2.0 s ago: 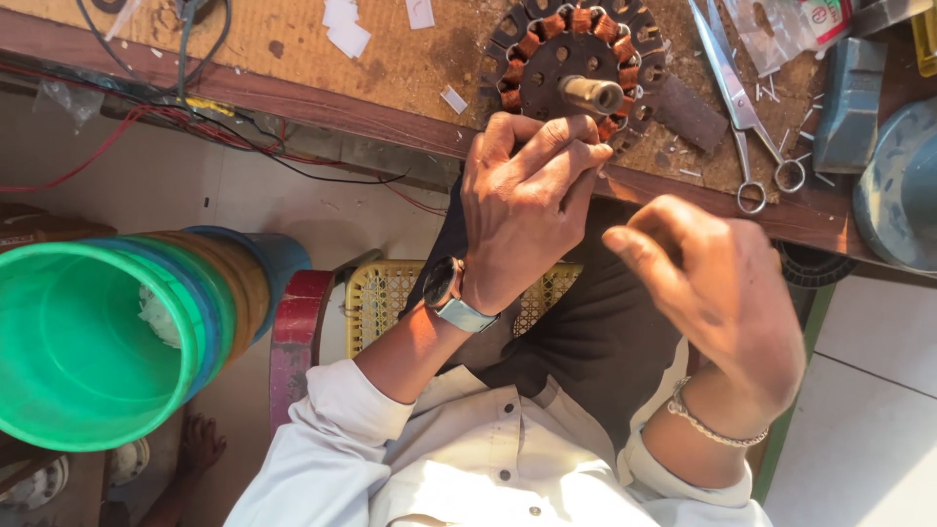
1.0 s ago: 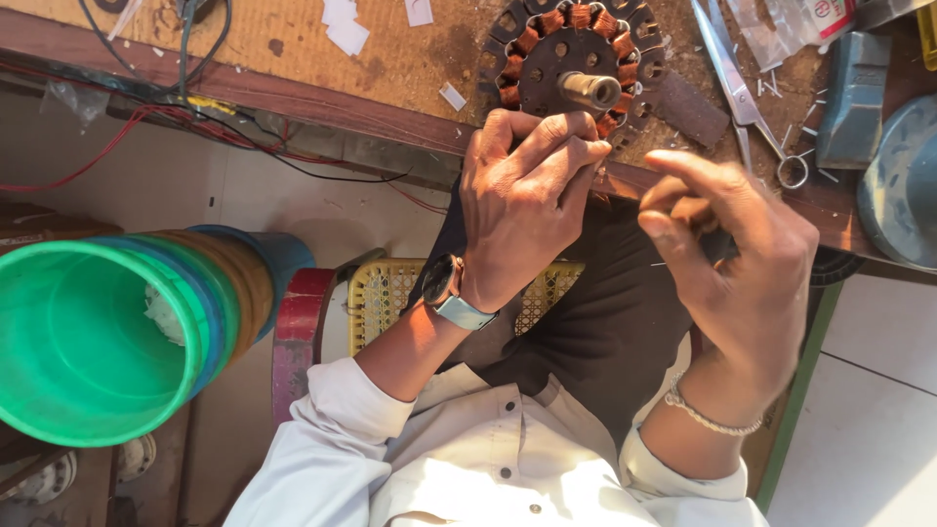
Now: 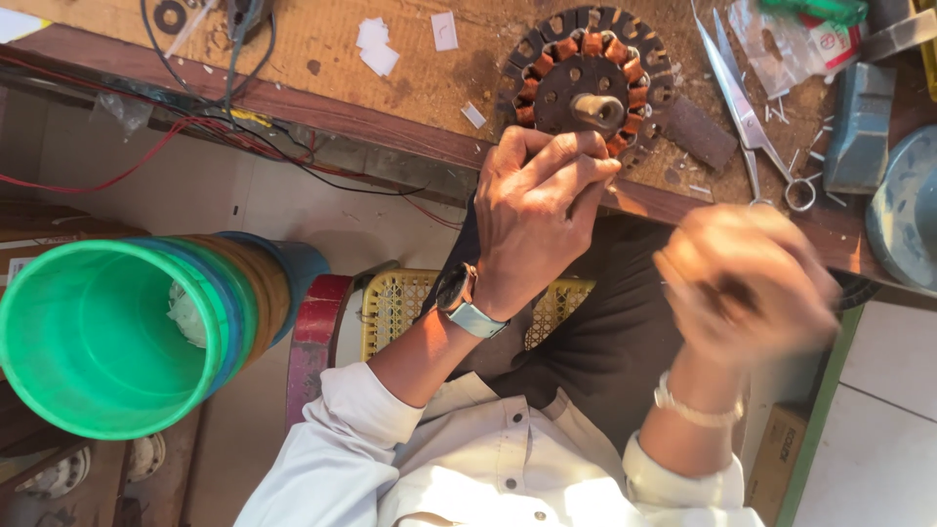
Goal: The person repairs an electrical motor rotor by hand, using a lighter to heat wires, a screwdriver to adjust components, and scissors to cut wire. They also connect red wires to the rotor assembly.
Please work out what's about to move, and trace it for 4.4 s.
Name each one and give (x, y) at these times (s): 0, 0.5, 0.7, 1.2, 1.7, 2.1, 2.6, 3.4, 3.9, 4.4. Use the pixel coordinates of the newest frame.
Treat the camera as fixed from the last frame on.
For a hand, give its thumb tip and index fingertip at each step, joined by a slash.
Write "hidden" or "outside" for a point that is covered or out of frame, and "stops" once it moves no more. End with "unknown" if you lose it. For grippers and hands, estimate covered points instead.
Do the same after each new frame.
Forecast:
motor rotor with copper windings and shaft: (583, 91) (590, 79) (575, 85) (605, 91) (616, 66) (614, 67) (613, 91) stops
left hand: (603, 181)/(613, 167) (560, 165)/(536, 116) (548, 168)/(511, 104) (559, 149)/(556, 122) (638, 187)/(630, 173) (706, 234)/(720, 200) (606, 172)/(601, 161) (623, 213)/(624, 190) (626, 227)/(658, 221) (615, 201)/(630, 159)
right hand: (680, 239)/(713, 240) (698, 99)/(716, 95) (664, 99)/(675, 96) (649, 155)/(656, 153) (634, 168)/(652, 136) (641, 192)/(647, 178) (614, 224)/(620, 209) (722, 230)/(706, 232) (667, 242)/(658, 237) (696, 269)/(692, 265)

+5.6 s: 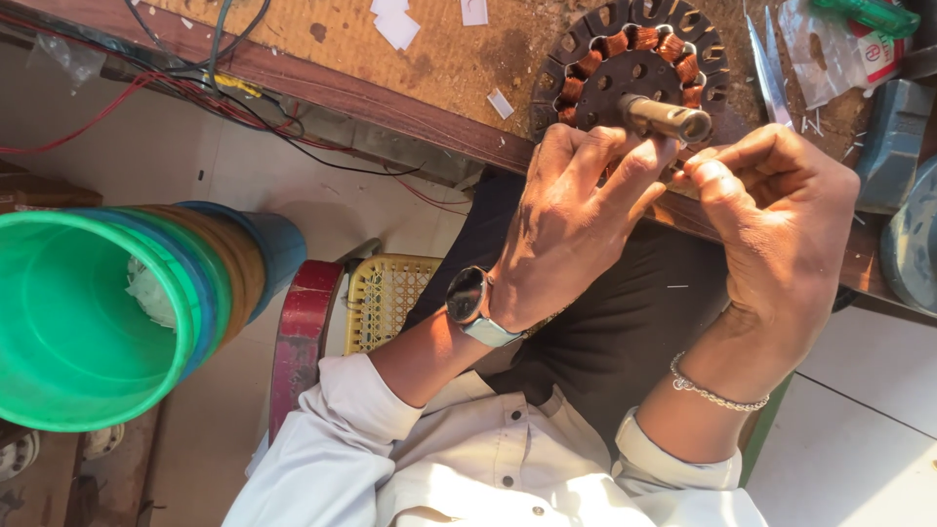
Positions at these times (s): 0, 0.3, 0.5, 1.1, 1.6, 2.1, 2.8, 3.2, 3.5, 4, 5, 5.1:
motor rotor with copper windings and shaft: (632, 88) (625, 91) (626, 93) (637, 98) (645, 101) (657, 96) (648, 95) (638, 100) (637, 102) (641, 102) (651, 117) (644, 115)
left hand: (651, 191)/(667, 145) (645, 191)/(661, 138) (630, 195)/(657, 137) (632, 188)/(663, 144) (646, 185)/(676, 149) (643, 187)/(680, 156) (641, 179)/(672, 147) (644, 182)/(665, 146) (642, 185)/(667, 150) (652, 182)/(665, 156) (658, 201)/(667, 185) (655, 199)/(664, 185)
right hand: (703, 167)/(712, 169) (694, 167)/(703, 172) (693, 169)/(705, 169) (689, 169)/(696, 167) (687, 165)/(690, 165) (734, 199)/(746, 150) (726, 241)/(764, 194) (664, 297)/(658, 237) (694, 243)/(728, 198) (658, 285)/(677, 247) (689, 271)/(698, 200) (710, 235)/(745, 160)

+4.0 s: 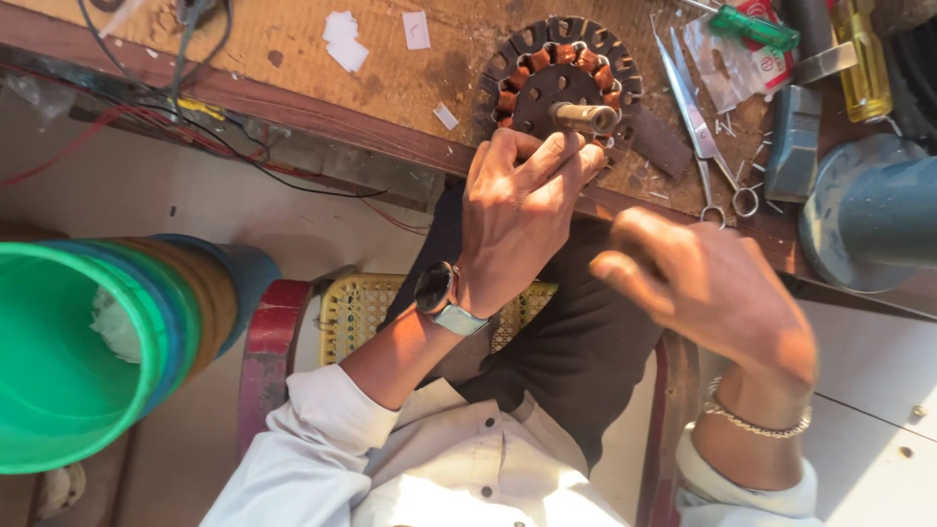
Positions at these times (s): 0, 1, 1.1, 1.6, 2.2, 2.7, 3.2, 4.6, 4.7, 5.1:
steel scissors: (703, 141) (703, 141) (703, 141) (703, 141) (703, 141) (703, 141) (703, 141) (703, 141) (703, 141) (731, 157)
left hand: (586, 172)/(593, 147) (593, 188)/(597, 172) (590, 187)/(595, 173) (587, 187)/(588, 168) (585, 186)/(588, 171) (588, 186)/(592, 171) (585, 187)/(590, 171) (577, 183)/(577, 168) (573, 183)/(575, 161) (496, 171)/(458, 107)
right hand: (604, 268)/(618, 232) (626, 250)/(626, 184) (640, 215)/(660, 144) (628, 234)/(642, 198) (594, 280)/(592, 227) (675, 237)/(686, 194) (609, 190)/(618, 184) (808, 241)/(822, 230) (836, 230)/(851, 232) (731, 199)/(756, 156)

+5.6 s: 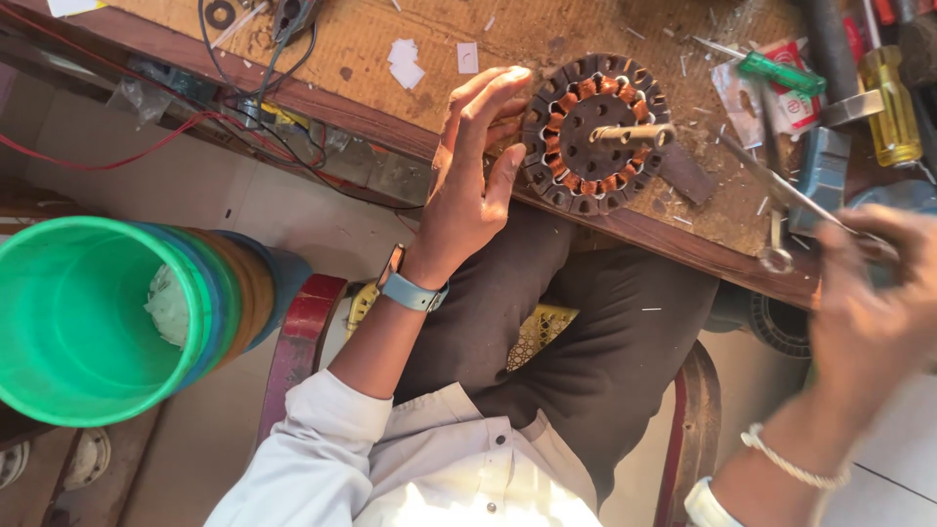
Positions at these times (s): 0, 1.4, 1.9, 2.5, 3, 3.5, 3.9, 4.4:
steel scissors: (783, 187) (553, 264) (546, 250) (529, 260) (672, 337) (623, 284) (594, 286) (598, 266)
left hand: (522, 150)/(512, 87) (522, 254)/(529, 262) (510, 253)/(516, 264) (506, 251)/(515, 262) (513, 257)/(524, 267) (527, 265)/(561, 247) (553, 248)/(571, 251) (552, 258)/(558, 265)
right hand: (814, 247)/(840, 239) (558, 266)/(555, 250) (555, 262)/(549, 244) (557, 271)/(547, 248) (600, 264)/(628, 253) (581, 261)/(593, 259) (565, 263)/(577, 264) (597, 271)/(597, 261)

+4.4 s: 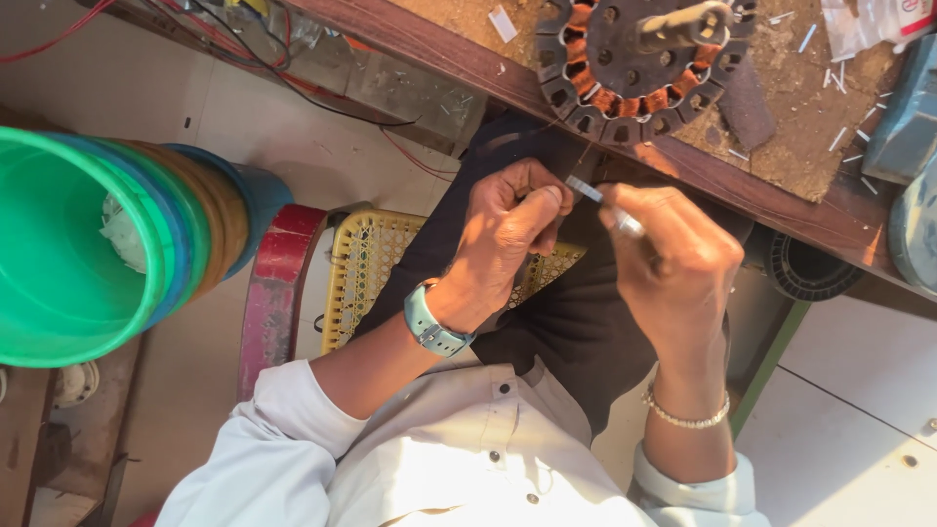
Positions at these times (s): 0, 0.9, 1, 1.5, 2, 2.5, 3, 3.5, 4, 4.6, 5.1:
steel scissors: (612, 209) (601, 208) (597, 225) (603, 239) hidden hidden hidden hidden hidden hidden hidden
pair of red wires: (410, 157) (410, 157) (410, 157) (410, 157) (410, 157) (410, 157) (352, 154) (262, 130) (337, 168) (469, 215) (492, 362)
left hand: (555, 197)/(561, 205) (554, 210)/(558, 215) (553, 212)/(557, 216) (542, 219)/(555, 227) (419, 200)/(428, 204) (360, 166)/(363, 151) (303, 102)/(302, 83) (170, 108)/(184, 97) (185, 92)/(210, 92) (175, 107)/(207, 104) (357, 261)/(403, 210)
right hand: (610, 214)/(611, 202) (617, 219)/(591, 187) (624, 223)/(593, 187) (616, 240)/(589, 206) (645, 215)/(647, 191) (660, 325)/(656, 320) (615, 327)/(607, 329) (389, 191)/(373, 185) (516, 197)/(469, 154) (737, 288)/(686, 258) (509, 305)/(514, 339)

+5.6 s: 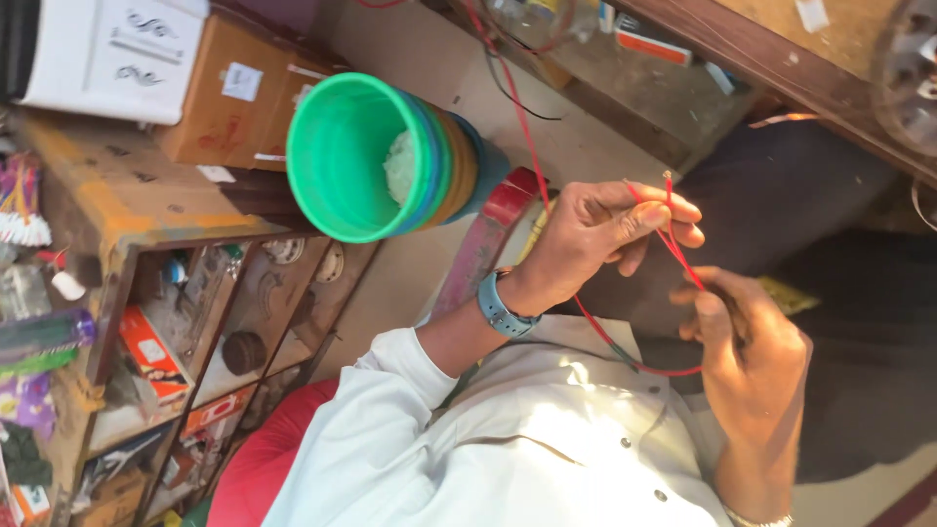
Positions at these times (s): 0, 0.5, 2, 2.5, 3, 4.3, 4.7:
pair of red wires: (681, 366) (691, 364) (587, 296) (589, 318) (708, 430) (667, 337) (671, 330)
left hand: (655, 213)/(680, 220) (721, 264)/(744, 258) unknown
right hand: (706, 299)/(695, 284) (727, 258)/(716, 259) (811, 288)/(804, 295) (874, 365)/(866, 364) (804, 438)/(815, 431) (822, 318)/(812, 319) (815, 321)/(808, 319)

